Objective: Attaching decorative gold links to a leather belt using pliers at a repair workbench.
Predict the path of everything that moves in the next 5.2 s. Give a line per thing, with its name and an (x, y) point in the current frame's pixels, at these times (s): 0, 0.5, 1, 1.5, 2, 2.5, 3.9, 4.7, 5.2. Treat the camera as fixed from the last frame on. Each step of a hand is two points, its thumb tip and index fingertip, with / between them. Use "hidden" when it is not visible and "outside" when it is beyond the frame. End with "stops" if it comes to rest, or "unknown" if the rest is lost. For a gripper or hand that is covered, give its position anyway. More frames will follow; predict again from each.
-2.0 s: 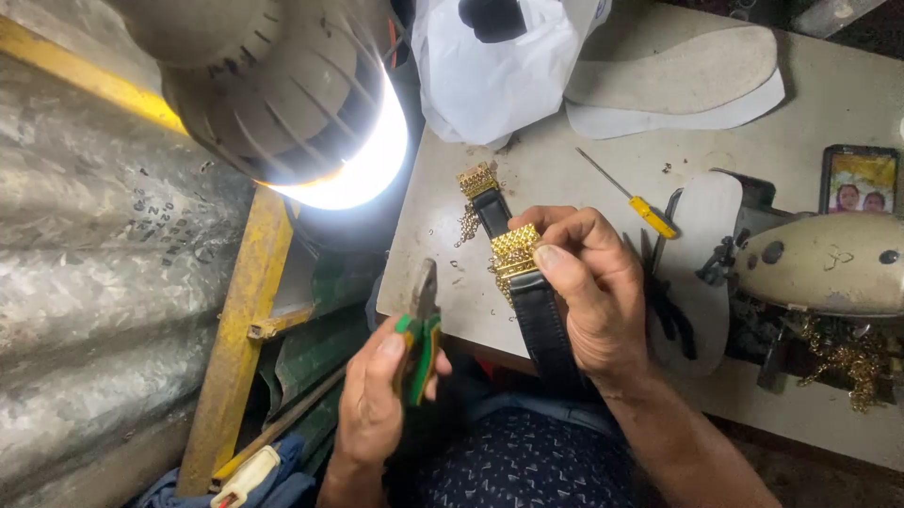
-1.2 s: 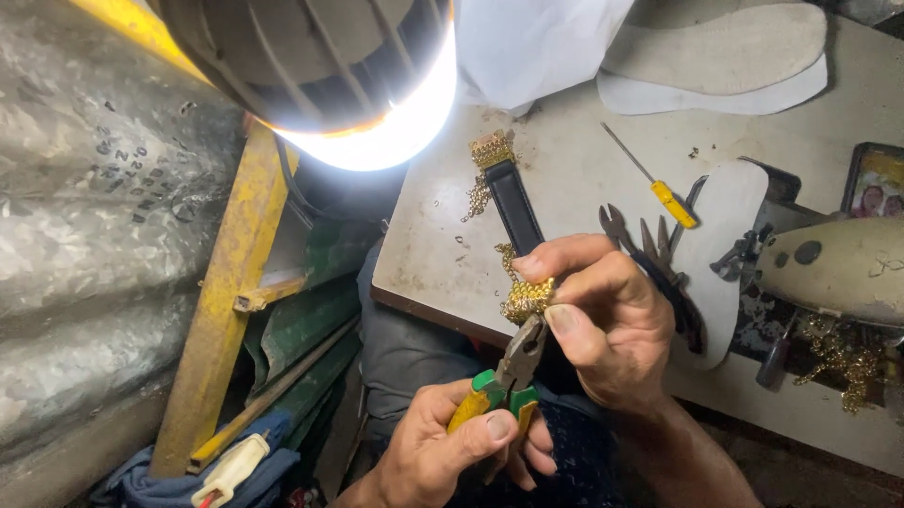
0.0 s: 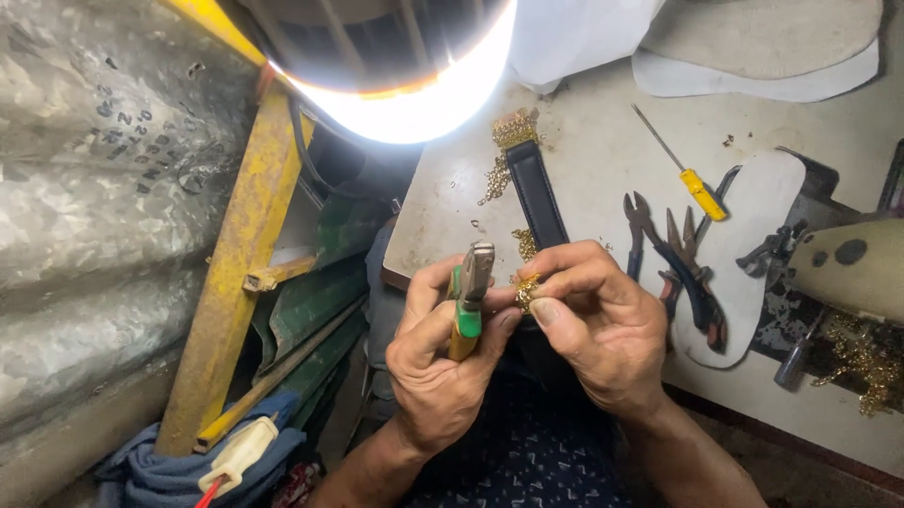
green and yellow pliers: (469, 303) (462, 292) (461, 287) (468, 311) (466, 308) (465, 305) (448, 283) (456, 253) (457, 322)
black leather belt with gold ends: (545, 223) (542, 228) (537, 230) (535, 237) (534, 236) (535, 237) (540, 234) (543, 220) (532, 318)
left hand: (513, 317)/(507, 295) (509, 311)/(509, 295) (508, 312)/(506, 290) (508, 321)/(505, 297) (501, 311)/(498, 295) (502, 309)/(503, 296) (511, 304)/(503, 292) (518, 296)/(509, 281) (477, 370)/(496, 367)
right hand: (539, 305)/(542, 300) (536, 307)/(537, 299) (529, 312)/(528, 300) (523, 316)/(530, 302) (526, 307)/(540, 279) (526, 305)/(519, 286) (531, 313)/(523, 294) (538, 306)/(532, 291) (559, 277)/(555, 255)

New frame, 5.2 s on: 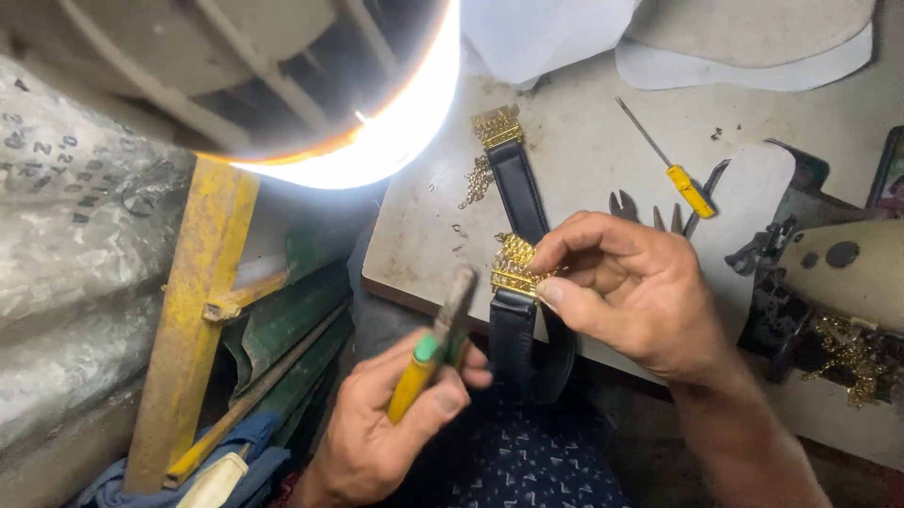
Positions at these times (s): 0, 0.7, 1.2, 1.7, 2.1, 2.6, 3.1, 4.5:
green and yellow pliers: (435, 343) (463, 396) (463, 391) (458, 387) (456, 386) (460, 384) (462, 384) (427, 235)
black leather belt with gold ends: (514, 336) (527, 253) (527, 255) (525, 251) (520, 252) (519, 252) (521, 253) (572, 353)
left hand: (457, 396)/(478, 388) (458, 446)/(480, 467) (459, 442)/(482, 452) (450, 438)/(472, 456) (452, 430)/(472, 447) (458, 424)/(485, 438) (462, 418)/(485, 441) (450, 264)/(422, 263)
right hand: (541, 291)/(536, 270) (528, 347)/(518, 324) (533, 354)/(511, 328) (534, 351)/(510, 318) (533, 344)/(509, 319) (530, 338)/(510, 315) (532, 338)/(512, 315) (553, 290)/(570, 220)

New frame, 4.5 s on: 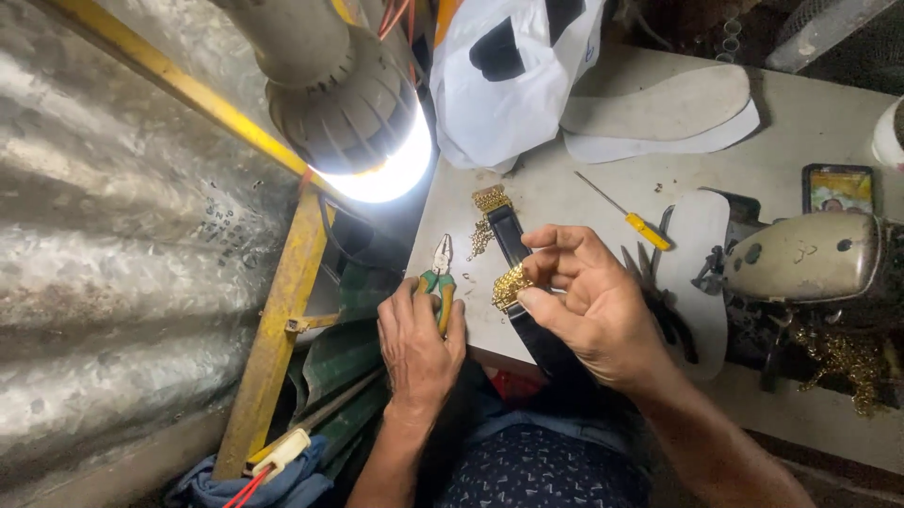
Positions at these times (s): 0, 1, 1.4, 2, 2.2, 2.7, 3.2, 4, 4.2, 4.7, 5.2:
green and yellow pliers: (438, 279) (420, 261) stops
black leather belt with gold ends: (544, 343) (500, 266) (503, 271) (503, 275) (506, 257) (510, 245) (503, 254) (489, 279) (492, 283) (503, 270) (499, 270)
left hand: (458, 302)/(436, 304) (457, 301)/(464, 316) (468, 313)/(471, 306) (437, 250)/(446, 241) (435, 233)/(441, 223) (435, 227)/(446, 221) (434, 237)/(445, 230) (444, 247)/(445, 227) (441, 251)/(439, 231) (444, 254)/(430, 223) (433, 256)/(403, 254)
right hand: (523, 296)/(528, 245) (497, 325)/(494, 300) (490, 344)/(484, 318) (471, 282)/(468, 270) (474, 263)/(468, 239) (485, 253)/(469, 218) (486, 264)/(461, 229) (468, 253)/(463, 248) (471, 253)/(469, 255) (477, 280)/(468, 272) (468, 279)/(466, 274)

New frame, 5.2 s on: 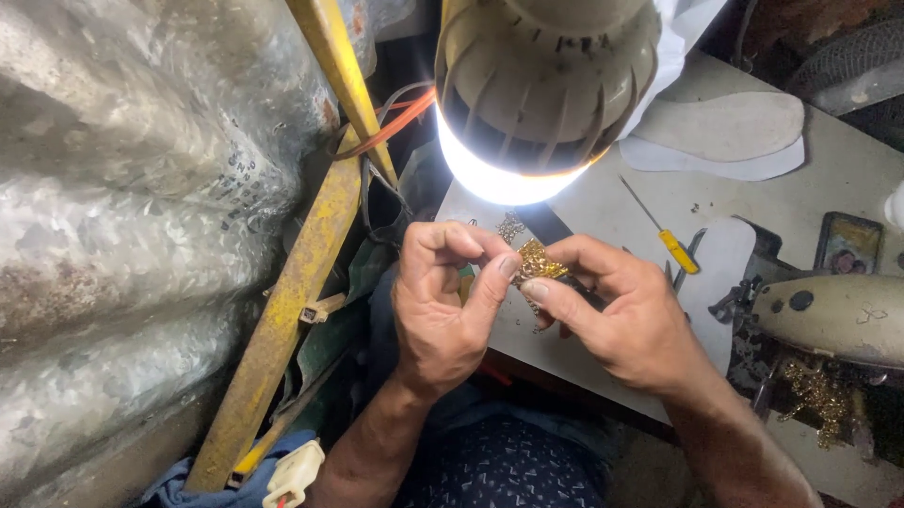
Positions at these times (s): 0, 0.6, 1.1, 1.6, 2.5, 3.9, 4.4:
black leather belt with gold ends: (579, 288) (578, 295) (557, 237) (559, 237) (573, 248) (580, 254) (612, 285)
left hand: (507, 261)/(474, 254) (506, 261)/(460, 259) (518, 281)/(486, 272) (516, 287)/(474, 297) (527, 290)/(531, 287) (540, 289)/(539, 292) (551, 335)/(551, 338)
right hand: (531, 289)/(523, 281) (532, 297)/(536, 265) (540, 299)/(539, 291) (549, 294)/(542, 285) (547, 326)/(547, 301) (564, 312)/(557, 295) (585, 360)/(566, 332)

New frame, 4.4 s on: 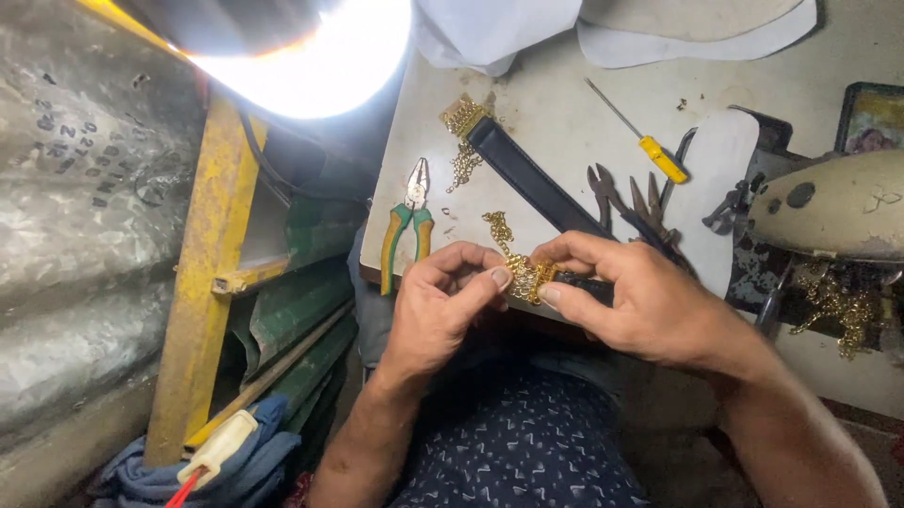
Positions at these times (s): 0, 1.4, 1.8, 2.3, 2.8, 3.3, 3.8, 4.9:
black leather belt with gold ends: (562, 209) (596, 217) (630, 206) (622, 201) (624, 240) stops
short gold chain piece: (499, 230) (499, 230) (499, 230) (499, 230) (498, 237) (497, 246) (497, 237) (489, 257)
left hand: (507, 274)/(508, 277) (543, 304)/(540, 288) (473, 291)/(473, 285) (435, 274)/(429, 267) (411, 285)/(410, 278) (413, 274)/(411, 264) (481, 249)/(486, 222) (485, 268)/(477, 236)
right hand: (546, 296)/(527, 268) (573, 309)/(569, 297) (581, 268)/(591, 255) (564, 271)/(581, 254) (487, 223)/(486, 218) (518, 213)/(510, 206) (516, 233)/(501, 227) (514, 253)/(503, 247)

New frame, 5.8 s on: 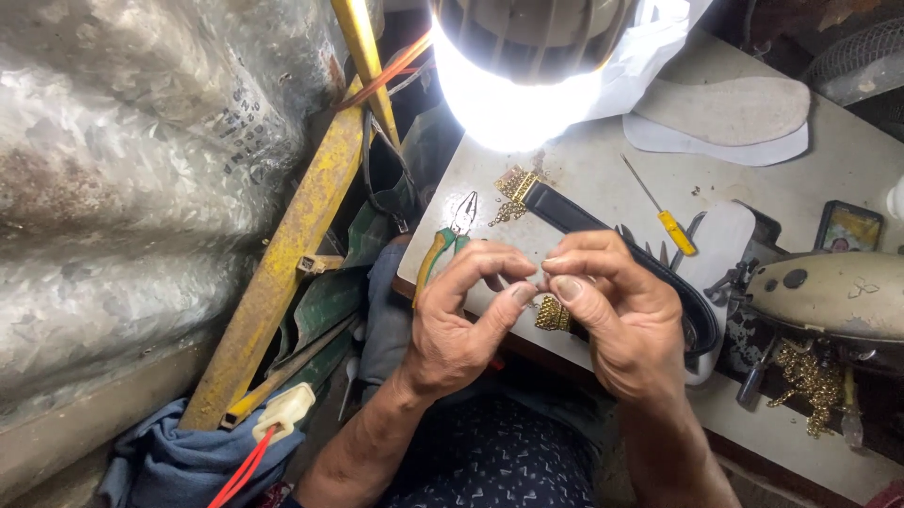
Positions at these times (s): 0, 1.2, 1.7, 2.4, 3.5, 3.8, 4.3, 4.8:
short gold chain piece: (545, 277) (556, 297) (559, 298) (558, 297) (538, 203) (540, 187) stops
left hand: (531, 284)/(533, 264) (547, 295)/(567, 293) (552, 300)/(566, 293) (550, 303)/(557, 288) (535, 210)/(533, 201) (533, 197)/(533, 188) (524, 196)/(525, 176) (526, 195)/(532, 174)
right hand: (557, 281)/(550, 264) (574, 300)/(561, 277) (572, 296)/(573, 289) (569, 297)/(570, 287) (547, 210)/(555, 197) (548, 198)/(557, 187) (541, 193)/(543, 182) (543, 198)/(541, 173)

